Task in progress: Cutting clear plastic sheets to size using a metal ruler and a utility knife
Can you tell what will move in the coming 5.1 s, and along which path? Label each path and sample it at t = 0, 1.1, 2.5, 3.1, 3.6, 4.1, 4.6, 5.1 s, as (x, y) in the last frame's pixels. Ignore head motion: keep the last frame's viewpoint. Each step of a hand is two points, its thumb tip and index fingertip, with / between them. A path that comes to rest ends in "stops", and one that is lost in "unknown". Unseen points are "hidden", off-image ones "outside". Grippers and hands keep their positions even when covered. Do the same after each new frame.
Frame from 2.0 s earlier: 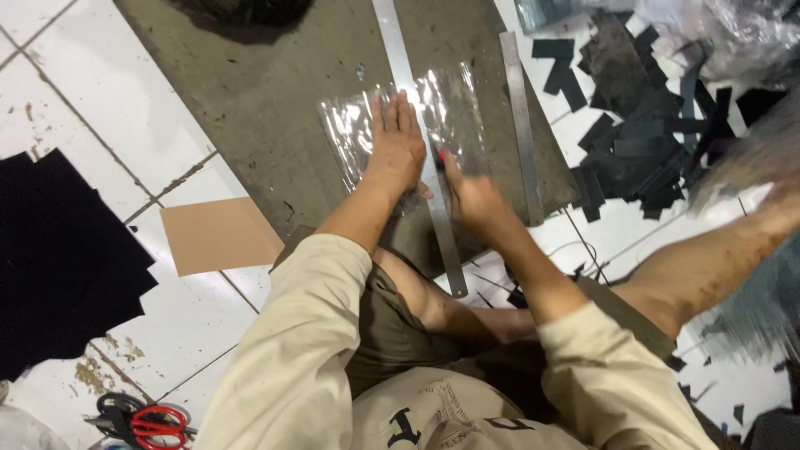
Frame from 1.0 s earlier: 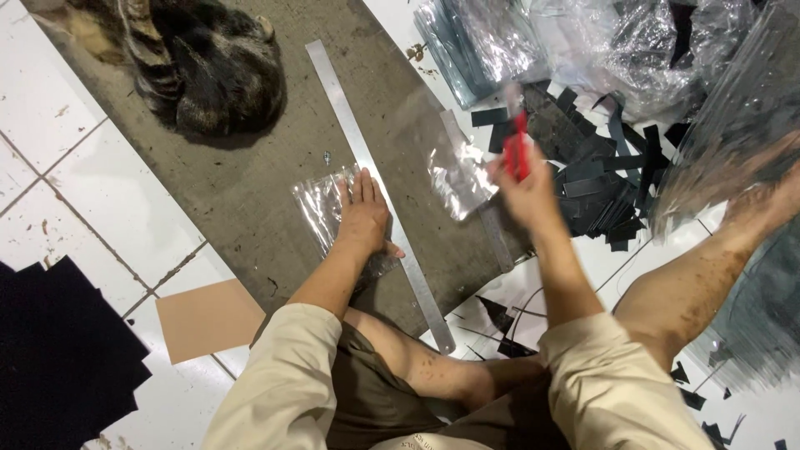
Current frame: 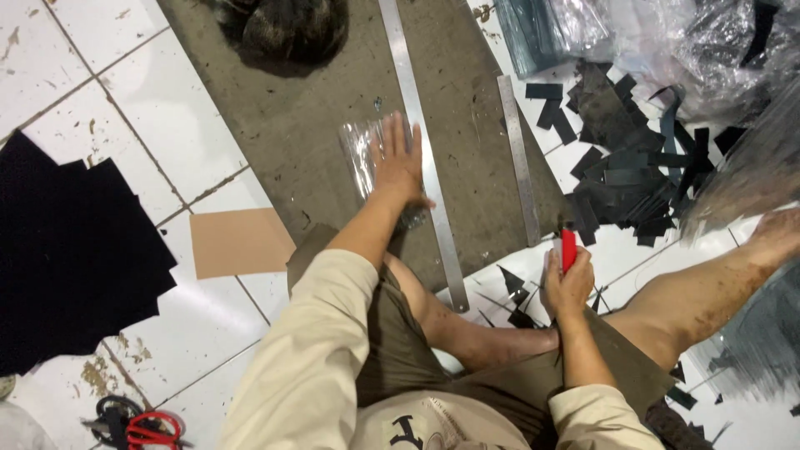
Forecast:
long metal ruler: (421, 144) (477, 148) (484, 151) stops
red utility knife: (569, 250) (555, 269) stops
large clear plastic sheet: (379, 169) (427, 162) (422, 157) (382, 160) (373, 161) (379, 165) (364, 168) (356, 180)
left hand: (431, 206)/(411, 126) (453, 227)/(437, 148) (387, 199)/(388, 155) (425, 237)/(435, 160) (433, 227)/(427, 182) (390, 202)/(383, 177) (298, 231)/(287, 220) (302, 199)/(277, 190)
right hand: (551, 252)/(573, 249) (494, 257)/(506, 239) (439, 221)/(440, 211) (434, 213)/(447, 200) (430, 219)/(455, 193) (430, 206)/(467, 172) (429, 185)/(425, 159) (410, 195)/(408, 165)

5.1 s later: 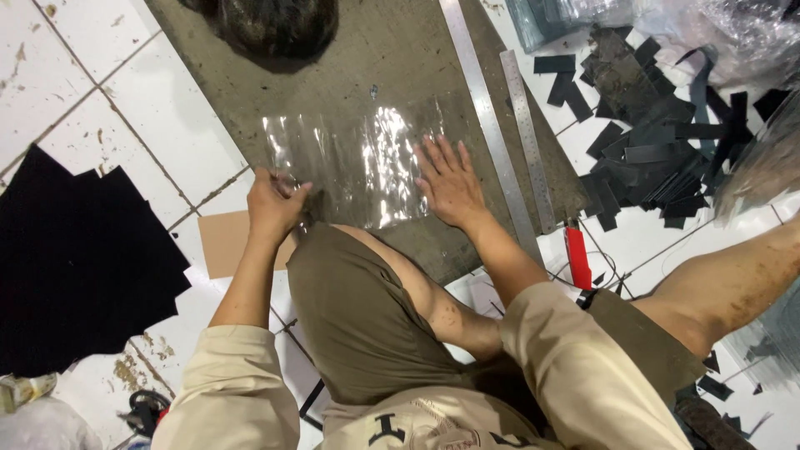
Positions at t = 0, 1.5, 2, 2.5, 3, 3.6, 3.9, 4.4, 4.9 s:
large clear plastic sheet: (362, 166) (368, 162) (367, 161) (371, 157) (373, 156) (379, 145) (381, 138) (389, 141) (396, 144)
left hand: (308, 188)/(283, 180) (275, 177)/(272, 191) (294, 177)/(269, 186) (293, 185)/(275, 186) (301, 194)/(269, 181) (313, 195)/(274, 175) (331, 207)/(291, 167) (359, 211)/(330, 161) (375, 211)/(356, 161)
right hand: (419, 179)/(415, 148) (423, 215)/(408, 176) (422, 208)/(420, 186) (420, 197)/(427, 180) (418, 212)/(424, 189) (404, 201)/(419, 178) (408, 199)/(423, 186) (407, 204)/(428, 181) (399, 204)/(427, 190)

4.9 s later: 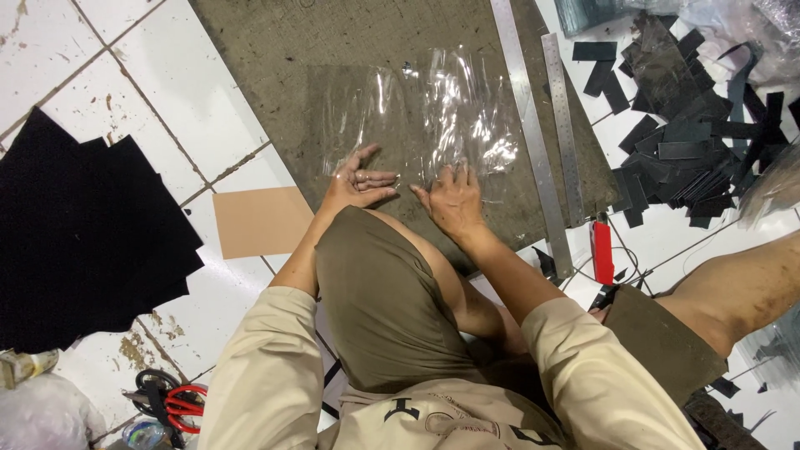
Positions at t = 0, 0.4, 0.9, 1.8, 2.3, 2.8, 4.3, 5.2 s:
left hand: (391, 194)/(373, 141) (399, 192)/(391, 152) (385, 165)/(377, 151) (376, 114)/(364, 99) (318, 64)/(334, 93) (395, 148)/(409, 105) (447, 147)/(448, 105) (477, 144)/(449, 137)
right hand: (415, 187)/(445, 174) (419, 184)/(444, 174) (433, 177)/(444, 180) (435, 177)/(438, 137) (408, 185)/(413, 139) (430, 186)/(427, 137) (484, 127)/(468, 121) (471, 127)/(455, 128)

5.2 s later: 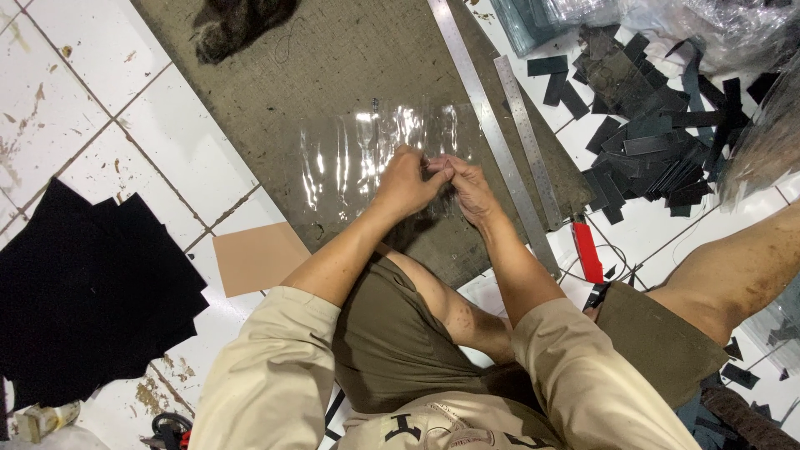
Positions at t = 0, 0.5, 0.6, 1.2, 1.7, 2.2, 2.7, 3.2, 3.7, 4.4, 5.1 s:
large clear plastic sheet: (385, 157) (383, 160) (384, 160) (384, 160) (387, 161) (379, 170) (380, 170) (382, 170) (381, 169) (383, 174) (371, 181)
left hand: (451, 178)/(425, 173) (443, 191)/(443, 139) (441, 194)/(439, 136) (435, 189)/(446, 148) (449, 164)/(448, 159) (308, 224)/(300, 225) (296, 197)/(288, 201) (400, 204)/(398, 149) (376, 167)/(377, 157) (311, 185)/(304, 181) (403, 187)/(399, 134)
right hand: (443, 162)/(430, 164) (444, 181)/(442, 151) (447, 182)/(442, 159) (441, 187)/(444, 163) (455, 163)/(445, 160) (471, 173)/(465, 174) (498, 160)/(490, 173) (502, 157)/(485, 168) (462, 165)/(453, 177) (404, 193)/(400, 162) (418, 187)/(417, 156)

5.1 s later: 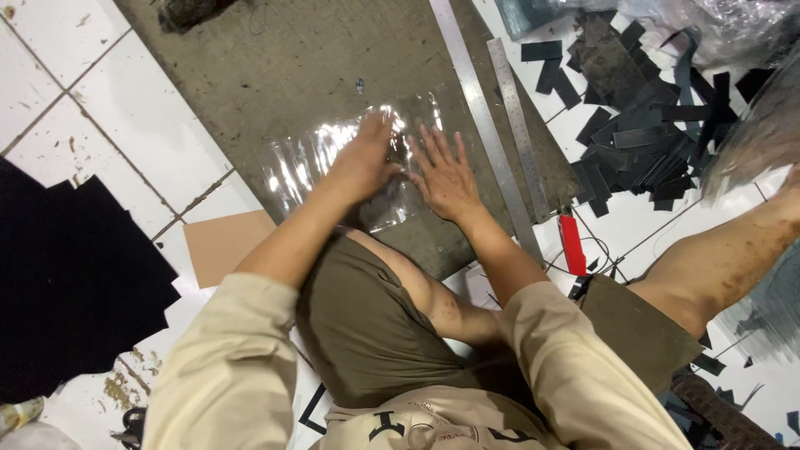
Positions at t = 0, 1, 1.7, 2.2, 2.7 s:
long metal ruler: (480, 119) (485, 127) (409, 147) (413, 157) (415, 162)
short metal ruler: (519, 126) (519, 126) (519, 126) (507, 134) (513, 154)
left hand: (394, 174)/(390, 117) (421, 205)/(399, 131) (420, 209)/(401, 124) (434, 215)/(405, 124) (428, 226)/(405, 127)
right hand: (409, 173)/(408, 140) (506, 239)/(519, 214) (437, 261)/(447, 227) (503, 170)/(518, 167) (548, 161)/(551, 170)

